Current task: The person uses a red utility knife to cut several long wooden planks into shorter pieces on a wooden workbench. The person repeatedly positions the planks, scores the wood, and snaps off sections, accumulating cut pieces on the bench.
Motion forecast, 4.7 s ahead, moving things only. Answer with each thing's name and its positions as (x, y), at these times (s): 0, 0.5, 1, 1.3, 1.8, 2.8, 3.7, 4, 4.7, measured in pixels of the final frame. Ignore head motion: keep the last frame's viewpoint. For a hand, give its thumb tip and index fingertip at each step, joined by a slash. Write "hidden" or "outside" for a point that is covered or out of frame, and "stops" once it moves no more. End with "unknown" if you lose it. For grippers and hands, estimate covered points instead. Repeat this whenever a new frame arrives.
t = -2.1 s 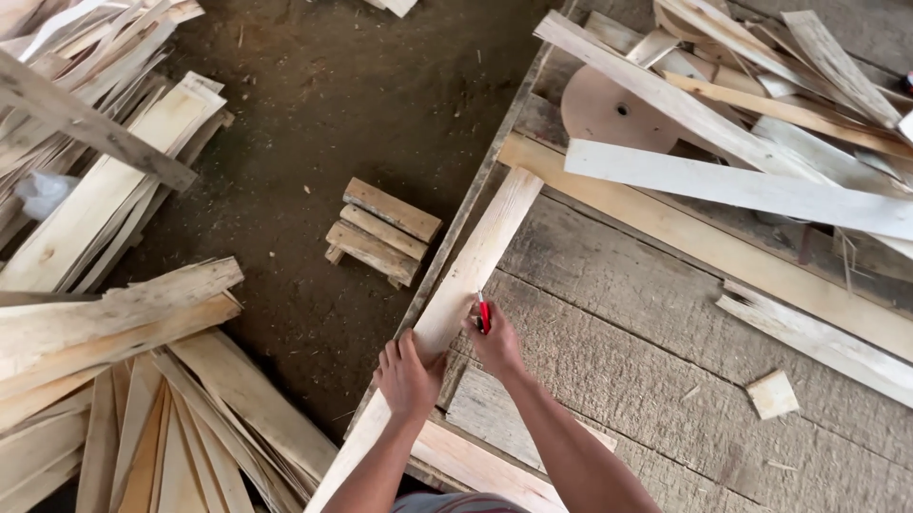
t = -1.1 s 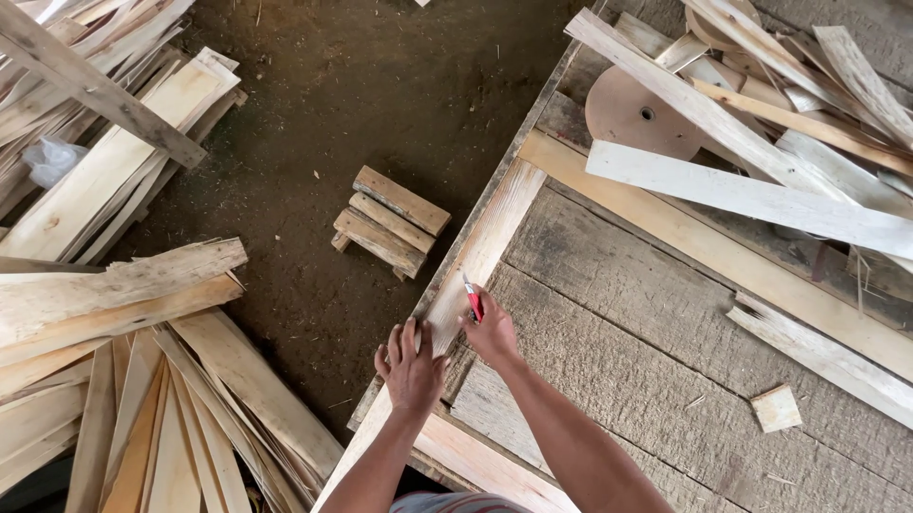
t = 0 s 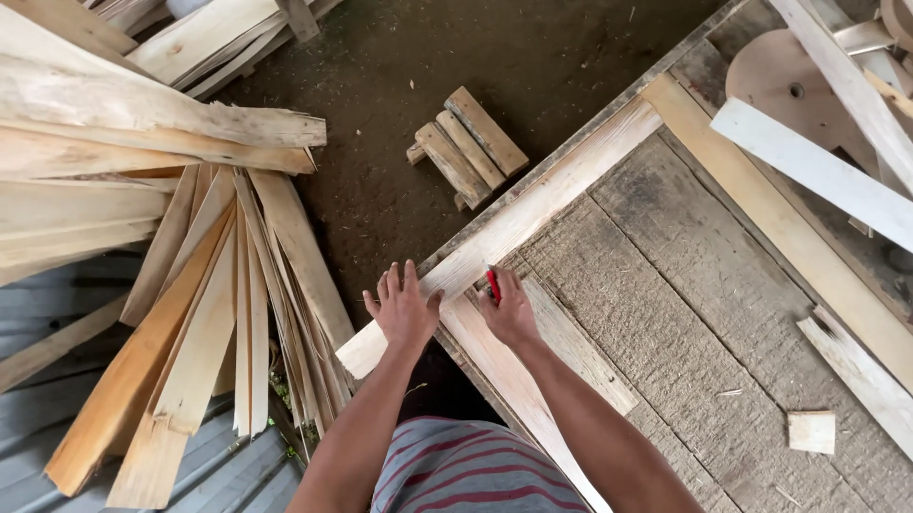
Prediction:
red utility knife: (494, 285) (483, 292) (461, 281) (459, 280) (460, 279) (482, 307) (460, 281) (459, 280) (468, 293)
right hand: (482, 296)/(489, 273) (471, 305)/(475, 277) (456, 296)/(465, 285) (455, 296)/(467, 287) (456, 296)/(467, 287) (477, 323)/(489, 320) (455, 297)/(467, 292) (454, 297)/(467, 292) (463, 311)/(475, 310)

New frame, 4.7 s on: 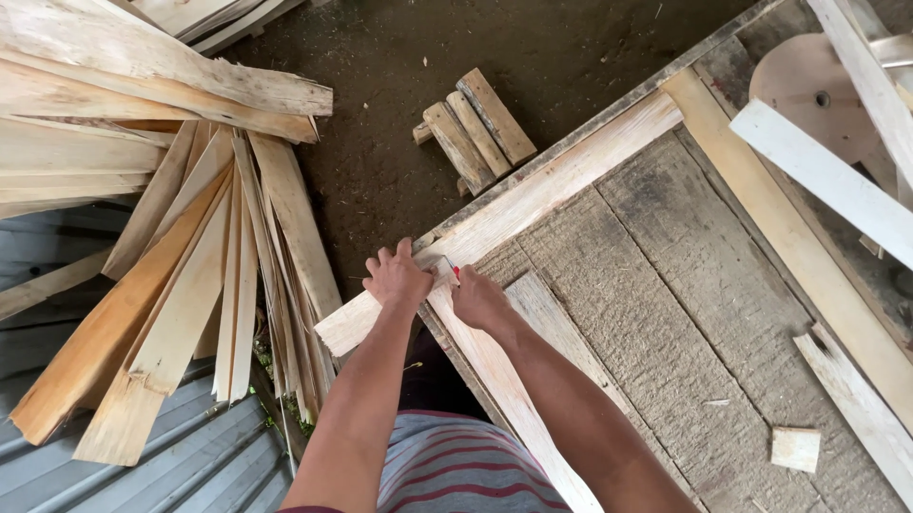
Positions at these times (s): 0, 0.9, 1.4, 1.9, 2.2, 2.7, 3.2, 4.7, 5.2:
red utility knife: (456, 272) (478, 307) (487, 281) (480, 279) (465, 285) (475, 281) (471, 269) (475, 268) (467, 275)
left hand: (432, 268)/(408, 242) (431, 275)/(396, 240) (440, 281)/(392, 243) (442, 284)/(391, 249) (444, 286)/(393, 249) (440, 274)/(403, 230) (523, 383)/(520, 349) (385, 319)/(403, 271) (382, 319)/(404, 270)
right hand: (450, 290)/(463, 290) (468, 318)/(482, 317) (463, 284)/(477, 286) (462, 284)/(471, 283) (450, 297)/(458, 292) (453, 287)/(465, 282) (449, 276)/(463, 273) (453, 270)/(469, 270) (452, 278)/(467, 284)

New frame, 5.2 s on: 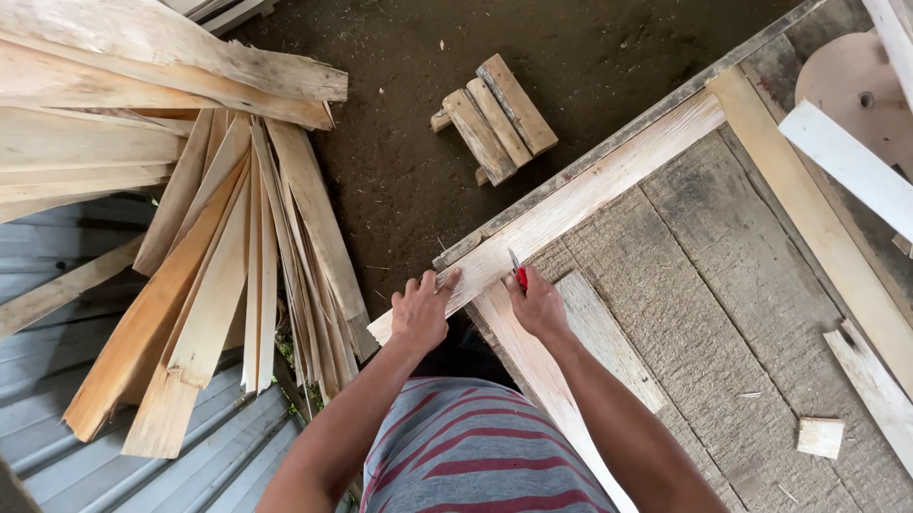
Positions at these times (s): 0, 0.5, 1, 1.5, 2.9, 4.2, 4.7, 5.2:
red utility knife: (521, 276) (500, 270) (491, 259) (498, 268) (575, 321) (678, 366) (694, 341) (699, 339)
long pale wooden plank: (556, 214) (559, 214) (559, 214) (559, 214) (626, 236) (722, 383) (717, 388) (717, 388)
left hand: (436, 320)/(456, 271) (435, 321)/(458, 274) (436, 321)/(457, 274) (439, 318)/(458, 274) (446, 321)/(480, 280) (672, 326)/(702, 319) stops
right hand: (508, 280)/(519, 285) (492, 280)/(503, 282) (489, 276)/(498, 277) (500, 287)/(504, 288) (565, 296)/(572, 305) (679, 353)/(669, 362) (684, 336)/(676, 347) (688, 335)/(679, 346)

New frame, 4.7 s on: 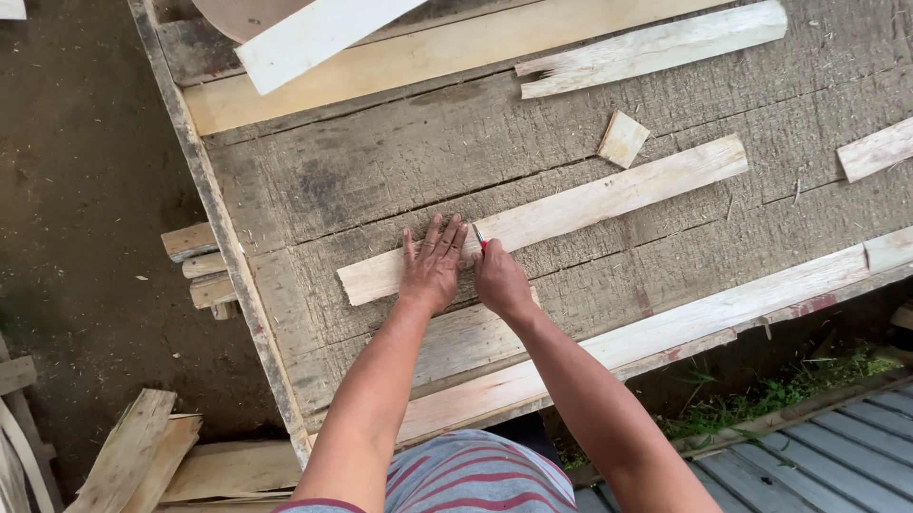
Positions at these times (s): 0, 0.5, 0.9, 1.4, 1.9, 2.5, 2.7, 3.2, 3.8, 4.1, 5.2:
red utility knife: (482, 244) (481, 241) (477, 238) (476, 236) (482, 249) (498, 289) (504, 278) (481, 239) (479, 240) (479, 235) (491, 274)
right hand: (472, 255)/(483, 261) (471, 255)/(482, 261) (467, 255)/(480, 259) (471, 257)/(481, 256) (479, 272)/(488, 271) (492, 310)/(500, 305) (496, 297)/(506, 297) (475, 259)/(485, 260) (473, 260)/(483, 261) (473, 256)/(482, 255) (486, 293)/(494, 292)

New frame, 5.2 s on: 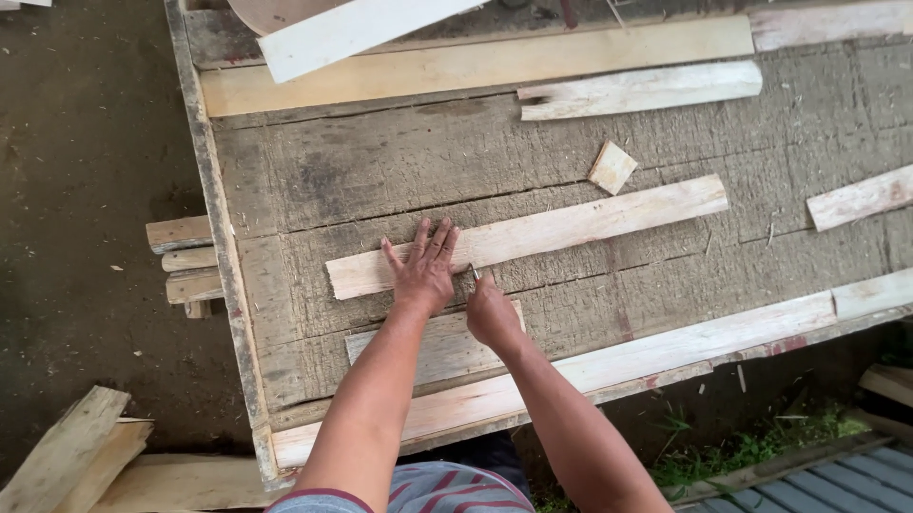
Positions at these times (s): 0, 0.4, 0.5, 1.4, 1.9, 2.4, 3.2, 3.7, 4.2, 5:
red utility knife: (476, 275) (479, 280) (481, 281) (474, 300) (481, 315) (513, 303) (563, 284) (497, 254) (483, 249) (496, 266)
long pale wooden plank: (532, 235) (532, 235) (532, 235) (549, 238) (539, 246) (597, 222) (560, 212) stops
left hand: (449, 262)/(455, 227) (449, 264)/(455, 228) (448, 264)/(454, 229) (459, 287)/(459, 235) (471, 305)/(469, 241) (492, 299)/(495, 239) (499, 268)/(477, 268) (471, 259)/(451, 266) stops
right hand: (470, 294)/(479, 294) (474, 302)/(485, 291) (477, 310)/(490, 290) (488, 249)/(491, 260) (490, 256)/(487, 257) (513, 255)/(525, 255) (554, 257)/(558, 265) (494, 266)/(501, 273) (486, 259)/(492, 265) (503, 284)/(503, 286)

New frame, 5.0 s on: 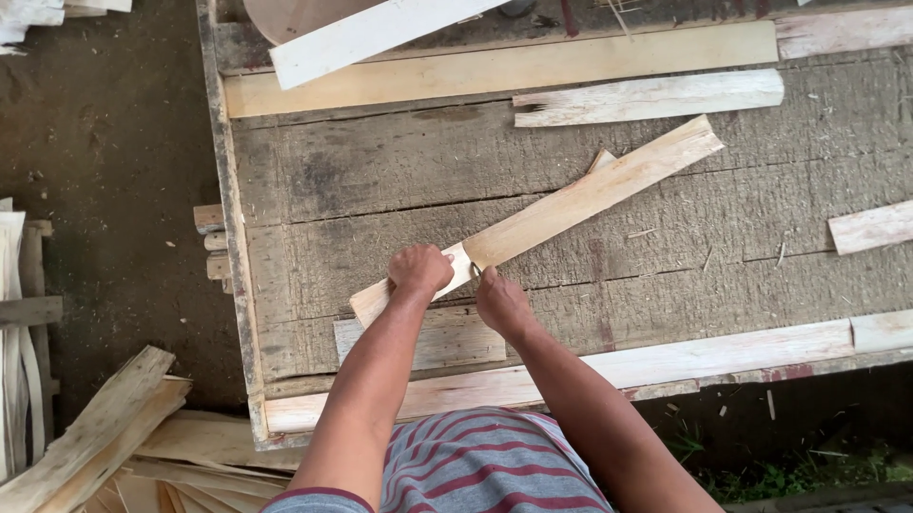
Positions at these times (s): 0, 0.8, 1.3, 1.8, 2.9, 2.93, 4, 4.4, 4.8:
red utility knife: (478, 271) (542, 309) (584, 325) (630, 332) (670, 398) (673, 397) (732, 323) (723, 312) (666, 296)
long pale wooden plank: (544, 219) (555, 241) (648, 258) (730, 254) (810, 356) (810, 356) (785, 249) (768, 222) (667, 193)
short tan wooden plank piece: hidden hidden (492, 319) (521, 319) (504, 301) stops
left hand: (449, 262)/(431, 268) (463, 288)/(446, 297) (528, 306)/(497, 311) (566, 306)/(530, 306) (675, 401)/(689, 362) (678, 396)/(689, 363) (686, 304)/(677, 290) (653, 301)/(647, 290) (580, 303)/(577, 295)
right hand: (482, 289)/(484, 291) (553, 267)/(543, 271) (596, 277)/(596, 274) (645, 282)/(648, 278) (705, 361)/(701, 355) (714, 361)/(706, 355) (738, 291)/(740, 292) (722, 282)/(727, 278) (648, 270)/(654, 263)

